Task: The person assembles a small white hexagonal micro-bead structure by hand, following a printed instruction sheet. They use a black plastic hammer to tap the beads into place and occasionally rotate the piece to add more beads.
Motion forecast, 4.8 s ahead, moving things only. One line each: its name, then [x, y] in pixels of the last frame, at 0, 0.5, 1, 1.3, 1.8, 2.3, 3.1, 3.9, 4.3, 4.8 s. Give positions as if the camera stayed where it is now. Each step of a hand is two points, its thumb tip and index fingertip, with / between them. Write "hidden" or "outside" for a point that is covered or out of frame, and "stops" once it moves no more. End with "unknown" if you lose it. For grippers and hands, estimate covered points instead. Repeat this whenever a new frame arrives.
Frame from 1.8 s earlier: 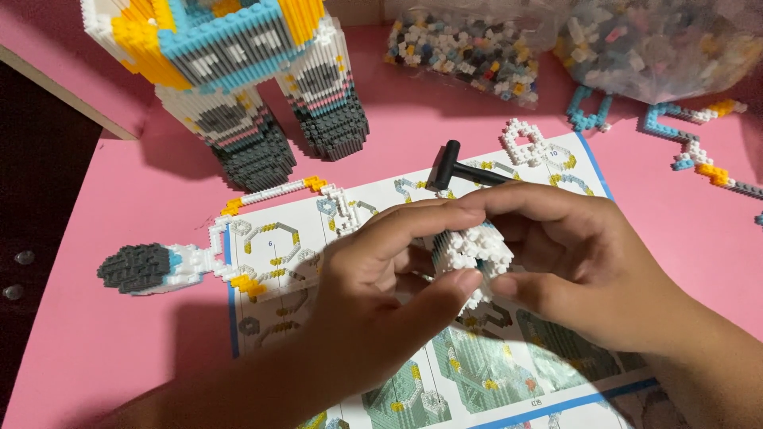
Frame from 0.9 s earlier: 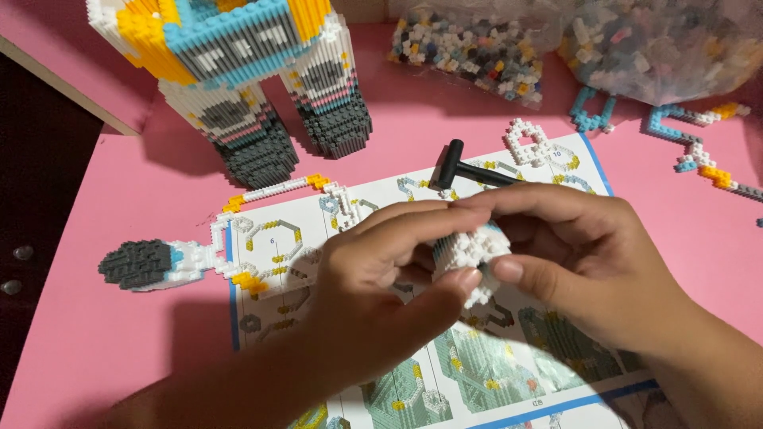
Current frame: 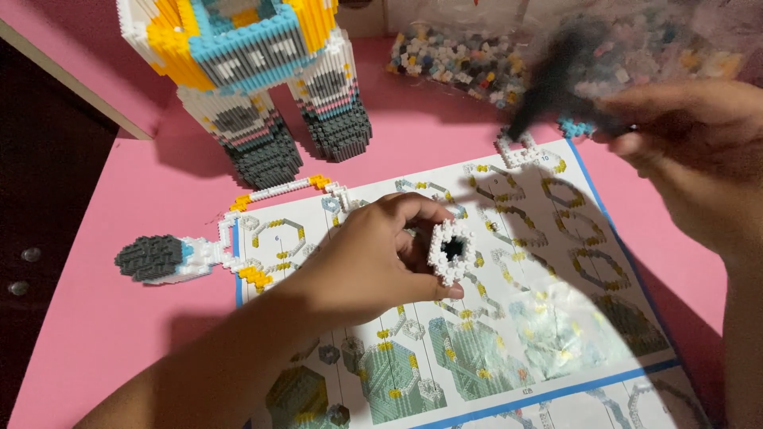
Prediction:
white, blue and gray hollow bead structure: [451, 250] [452, 251] [454, 254] [450, 251] [479, 283] [514, 297] [454, 256] [446, 253] [447, 257] [453, 256]
black plastic hammer: [570, 98] [619, 166] [516, 199] [551, 191] [561, 168] [557, 101] [522, 202] [566, 185] [535, 188] [579, 105]
left hand: [459, 299]/[449, 222] [461, 297]/[455, 231] [463, 297]/[455, 236] [442, 285]/[461, 224] [431, 282]/[465, 208] [491, 368]/[546, 316] [462, 288]/[467, 224] [453, 284]/[458, 178] [450, 288]/[458, 180] [433, 292]/[465, 174]
right hand: [606, 147]/[618, 118] [599, 149]/[580, 145] [569, 151]/[568, 150] [582, 140]/[578, 146] [590, 141]/[588, 132] [591, 124]/[605, 111] [581, 169]/[564, 159] [572, 167]/[568, 157] [574, 173]/[565, 162] [605, 130]/[616, 124]

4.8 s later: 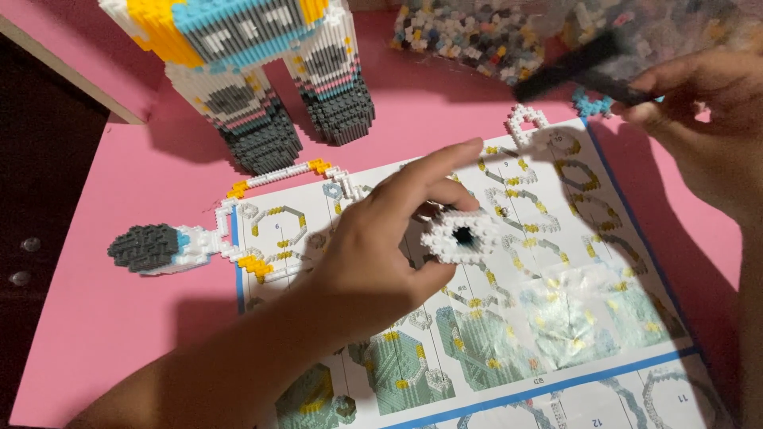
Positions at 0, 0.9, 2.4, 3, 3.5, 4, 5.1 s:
white, blue and gray hollow bead structure: [459, 237] [331, 106] [444, 211] [431, 196] [435, 203] [435, 203] [427, 193]
black plastic hammer: [593, 77] [481, 133] [525, 145] stops
small white hexagonal bead ring: [527, 125] [527, 125] [535, 123] [564, 127] [568, 126] [549, 130] [526, 157]
left hand: [438, 275]/[473, 151] [362, 137]/[275, 32] [456, 243]/[458, 152] [438, 226]/[441, 147] [457, 245]/[443, 141] [459, 234]/[459, 153] [443, 221]/[442, 144]
right hand: [619, 105]/[631, 98] [543, 175]/[539, 151] [581, 148]/[554, 114] [564, 143]/[571, 138] [571, 146]/[593, 138] [565, 151]/[577, 109] [545, 185]/[559, 138]

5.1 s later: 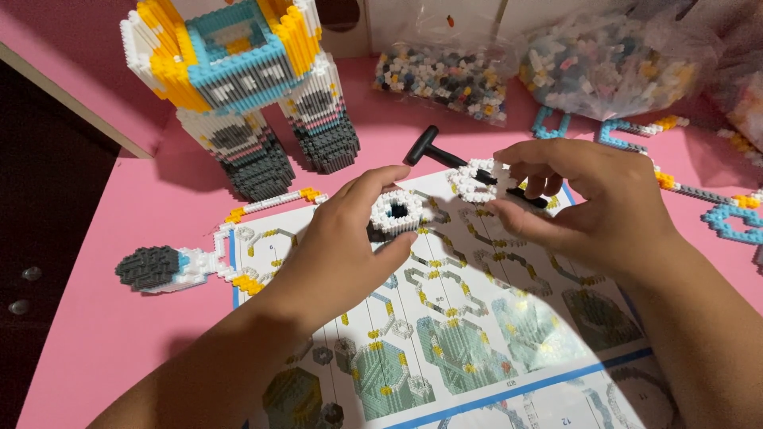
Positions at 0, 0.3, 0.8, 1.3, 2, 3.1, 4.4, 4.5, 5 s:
small white hexagonal bead ring: [479, 181] [484, 190] [454, 271] [458, 279] [466, 267] [461, 280] [453, 275] stops
left hand: [410, 238]/[408, 172] [415, 238]/[384, 178] [450, 275]/[437, 332] [459, 282]/[454, 304] [463, 288]/[468, 290] [454, 287]/[447, 281] [450, 281]/[447, 271] [451, 278]/[450, 258] [448, 273]/[455, 238]
right hand: [498, 205]/[506, 164] [497, 216]/[511, 175] [468, 283]/[486, 282] [469, 272]/[517, 296] [468, 271]/[481, 276] [471, 274]/[483, 283] [454, 259]/[464, 278] [463, 253]/[463, 267] [459, 271]/[477, 286]

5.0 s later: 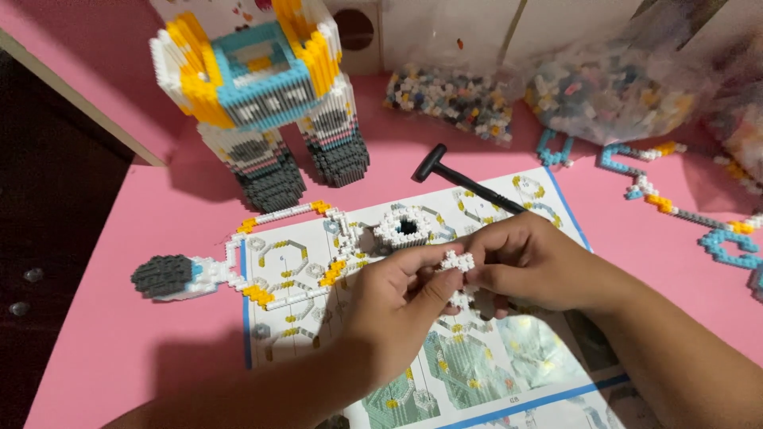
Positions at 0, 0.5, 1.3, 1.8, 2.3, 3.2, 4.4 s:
small white hexagonal bead ring: [459, 276] [456, 253] [436, 240] [445, 242] [511, 297] [420, 230] [456, 242]
left hand: [455, 279]/[461, 246] [449, 241]/[460, 257] [435, 234]/[442, 252] [452, 231]/[456, 249] [490, 278]/[501, 288] [453, 230]/[412, 230] [449, 226]/[461, 217]
right hand: [465, 277]/[482, 292] [457, 272]/[466, 284] [440, 257]/[441, 280] [452, 263]/[450, 278] [456, 227]/[451, 241] [463, 248]/[461, 261] [468, 232]/[473, 251]

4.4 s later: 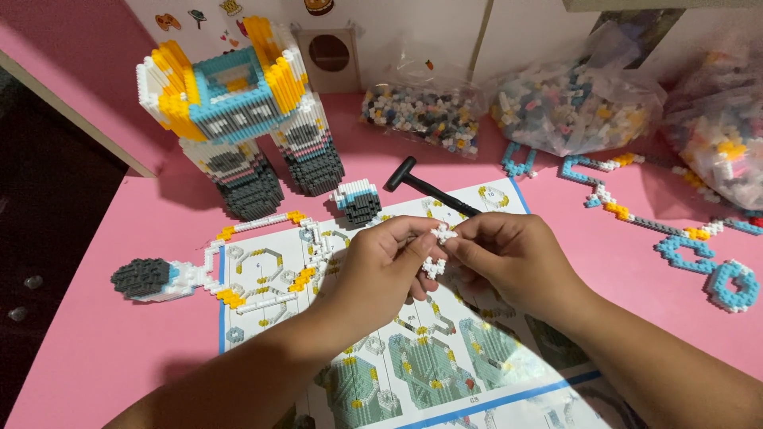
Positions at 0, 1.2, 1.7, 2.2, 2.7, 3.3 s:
small white hexagonal bead ring: [438, 250] [445, 253] [456, 266] [440, 235] [447, 234] [441, 236]
left hand: [429, 235]/[442, 227] [444, 246]/[442, 246] [452, 260]/[456, 264] [429, 234]/[433, 224] [435, 242]/[438, 228] [436, 246]/[437, 210]
right hand: [448, 241]/[454, 259] [456, 239]/[452, 242] [460, 239]/[460, 242] [468, 232]/[452, 218] [459, 233]/[461, 239] [455, 225]/[454, 238]

